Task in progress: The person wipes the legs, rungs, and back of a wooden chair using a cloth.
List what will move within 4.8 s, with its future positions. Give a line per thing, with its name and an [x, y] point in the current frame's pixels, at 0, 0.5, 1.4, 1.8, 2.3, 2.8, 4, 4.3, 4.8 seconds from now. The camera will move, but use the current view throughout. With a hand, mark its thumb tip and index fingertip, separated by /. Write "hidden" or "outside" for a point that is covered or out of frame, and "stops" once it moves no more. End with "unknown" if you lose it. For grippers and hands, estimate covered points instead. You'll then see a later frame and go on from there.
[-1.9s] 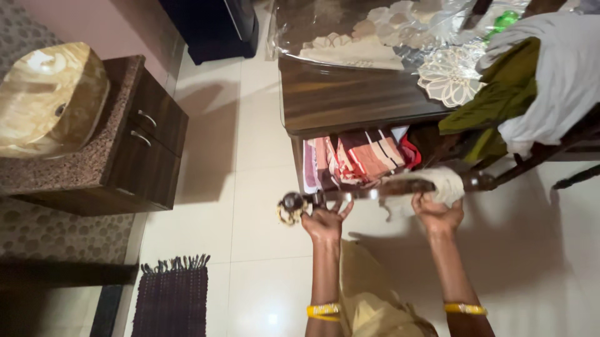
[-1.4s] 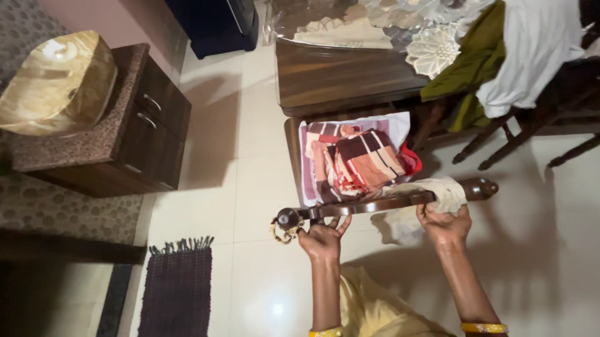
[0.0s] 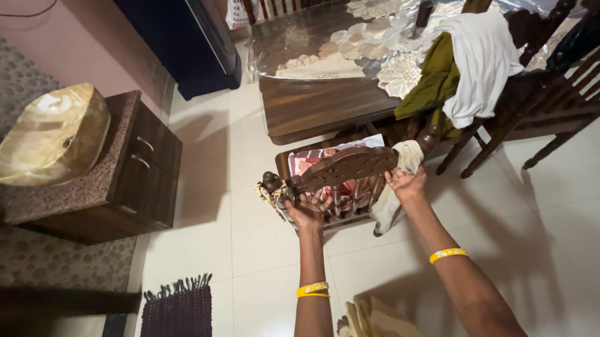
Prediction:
carved wooden chair: [342, 180] [341, 181] [337, 169] [328, 167] [331, 177] [326, 166] [354, 165] stops
folded red and peach checked sheet: [323, 159] [323, 159] [323, 159] [323, 159] [323, 159] [323, 159] [323, 159] [323, 159] [360, 166]
left hand: [282, 203]/[305, 190] [281, 203]/[293, 189] [303, 179]/[282, 167] [262, 163]/[250, 152] [284, 176]/[289, 163] [282, 163]/[289, 148] [307, 156]/[314, 150] [319, 171]/[327, 162] [312, 172]/[315, 173]
right hand: [422, 161]/[402, 156] [424, 160]/[399, 161] [412, 160]/[393, 171] [387, 140]/[385, 136] [370, 130]/[367, 136] [371, 110]/[374, 123] [374, 120]/[396, 128] [357, 136]/[366, 139] [344, 184]/[361, 182]

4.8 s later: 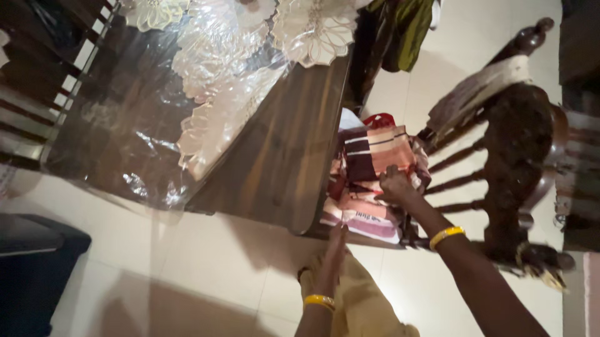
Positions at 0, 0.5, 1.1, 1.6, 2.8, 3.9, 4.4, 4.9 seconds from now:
folded red and peach checked sheet: [375, 167] [393, 155] [395, 151] [383, 173] [315, 163] stops
pink and white printed shopping bag: [366, 223] [366, 223] [366, 223] [366, 223] [376, 180] [380, 188] [382, 180] [309, 182]
left hand: [340, 230]/[335, 226] [366, 178]/[364, 171] [375, 191]/[370, 188] [346, 163]/[345, 151] [348, 180]/[340, 158] [358, 184]/[348, 160] [341, 172]/[343, 165] [255, 157]/[257, 159]
right hand: [377, 198]/[384, 178] [378, 206]/[377, 178] [396, 153]/[406, 150] [395, 193]/[403, 184] [396, 171]/[401, 173] [396, 199]/[395, 201] [417, 193]/[415, 194] [368, 159]/[365, 153]

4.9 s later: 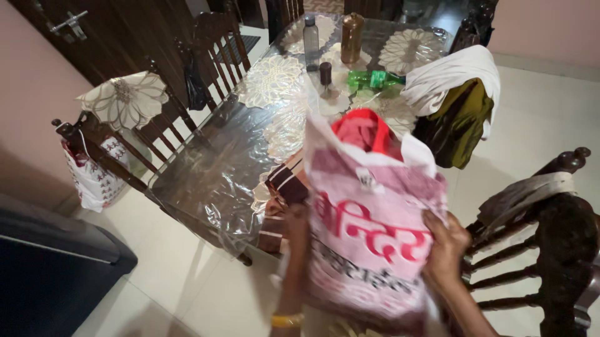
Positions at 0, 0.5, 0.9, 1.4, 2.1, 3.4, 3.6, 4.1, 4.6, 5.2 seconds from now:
carved wooden chair: [520, 257] [520, 257] [520, 257] [528, 297] [595, 301] [587, 300] [539, 287] [553, 286] outside outside
beige wiping cloth: [525, 198] [525, 198] [525, 198] [525, 198] [525, 198] [525, 198] [525, 198] [520, 242] outside outside
pink and white printed shopping bag: [370, 220] [296, 210] [332, 217] stops
left hand: [307, 208]/[307, 211] [337, 237]/[314, 217] [353, 272]/[328, 245] [421, 275]/[397, 250] outside outside outside/[599, 234] [593, 270]/[572, 227] [568, 252]/[555, 225] outside
right hand: [429, 218]/[426, 213] [420, 215]/[414, 215] [500, 284]/[492, 274] outside outside [537, 209]/[535, 199] [502, 217]/[499, 209] [464, 205]/[459, 205] outside outside

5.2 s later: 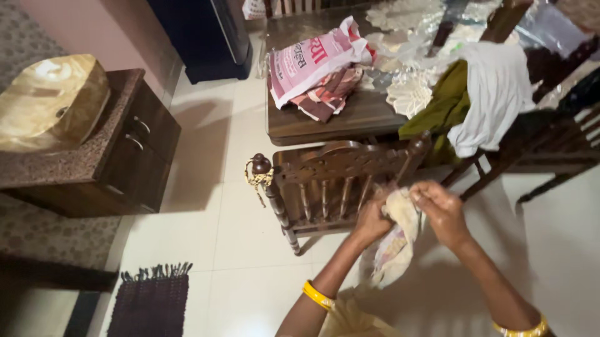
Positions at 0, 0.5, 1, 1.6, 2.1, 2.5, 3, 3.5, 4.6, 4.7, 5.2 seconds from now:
carved wooden chair: [337, 183] [337, 183] [337, 183] [312, 187] [322, 184] [324, 182] [315, 184] [314, 184] [335, 196] [333, 197] [340, 200]
beige wiping cloth: [398, 232] [408, 220] [385, 226] [337, 197] [299, 189] [302, 191] [349, 193] [365, 199] [400, 212] stops
left hand: [398, 218]/[401, 197] [393, 217]/[399, 193] [329, 201]/[317, 174] [252, 170]/[236, 154] [251, 169]/[235, 155] [250, 166]/[239, 156] [249, 166]/[237, 155] [249, 166]/[236, 155] [330, 161]/[316, 153] [328, 157]/[315, 165] [332, 154]/[327, 147]
right hand: [419, 198]/[414, 195] [405, 242]/[415, 212] [402, 177]/[404, 164] [318, 160]/[311, 146] [272, 179]/[270, 175] [317, 165]/[300, 154] [359, 161]/[351, 146] [374, 166]/[368, 149] [395, 154]/[406, 140] [399, 152]/[404, 144] [428, 166]/[433, 157]

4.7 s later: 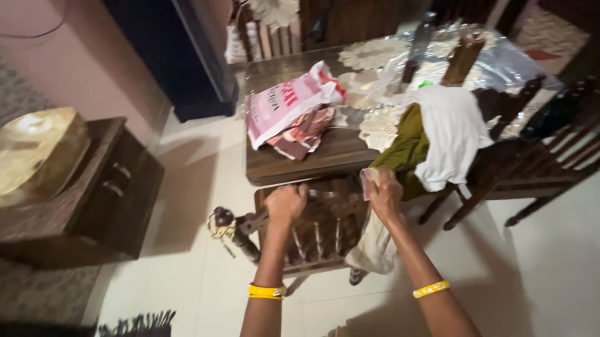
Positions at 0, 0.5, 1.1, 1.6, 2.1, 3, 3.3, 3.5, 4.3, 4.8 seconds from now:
carved wooden chair: [309, 225] [314, 227] [315, 222] [315, 221] [314, 226] [303, 219] [296, 219] [300, 218] [295, 220] [296, 223]
beige wiping cloth: [373, 234] [372, 232] [377, 233] [377, 242] [377, 231] [362, 229] [328, 233] [322, 239] [273, 248] [256, 255]
left hand: [304, 186]/[292, 195] [307, 182]/[302, 176] [307, 184]/[302, 178] [306, 184]/[304, 178] [304, 182]/[301, 177] [301, 177]/[300, 174] [297, 175]/[296, 174] [297, 175]/[297, 175] [219, 201]/[217, 196] [218, 202]/[215, 195]
right hand: [370, 177]/[374, 169] [400, 188]/[404, 179] [386, 167]/[381, 171] [397, 198]/[394, 191] [362, 193]/[361, 194] [348, 180]/[342, 178] [324, 184]/[322, 174] [331, 199]/[332, 183] [247, 213]/[248, 212] [242, 240]/[240, 227]

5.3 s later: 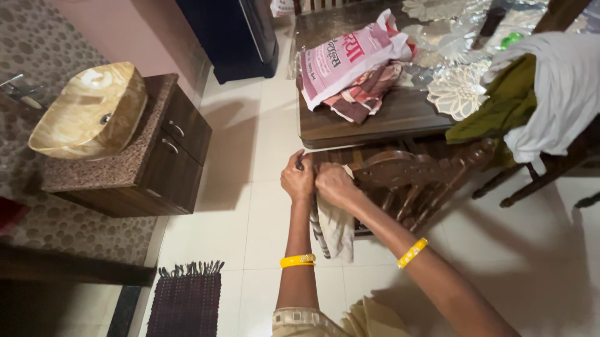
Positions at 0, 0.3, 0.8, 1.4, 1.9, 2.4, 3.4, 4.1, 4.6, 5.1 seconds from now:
carved wooden chair: [389, 185] [383, 183] [370, 174] [380, 168] [379, 169] [385, 171] [376, 168] [368, 163] [357, 162] [357, 160]
beige wiping cloth: [337, 220] [338, 217] [366, 204] [357, 206] [425, 199] [402, 202] [400, 203] [352, 227] [333, 217] [335, 227]
left hand: [305, 156]/[301, 149] [301, 155]/[297, 149] [295, 154]/[292, 147] [288, 156]/[284, 150] [287, 157]/[283, 152] [290, 157]/[287, 154] [287, 156]/[284, 154] [292, 156]/[289, 155] [297, 155]/[296, 161] [293, 154]/[293, 160]
right hand: [323, 183]/[324, 180] [337, 197]/[326, 190] [361, 184]/[342, 183] [372, 186]/[355, 184] [398, 179]/[385, 176] [428, 173]/[408, 174] [390, 184]/[376, 182] [337, 206]/[329, 200] [342, 222]/[327, 217] [347, 197]/[345, 190]

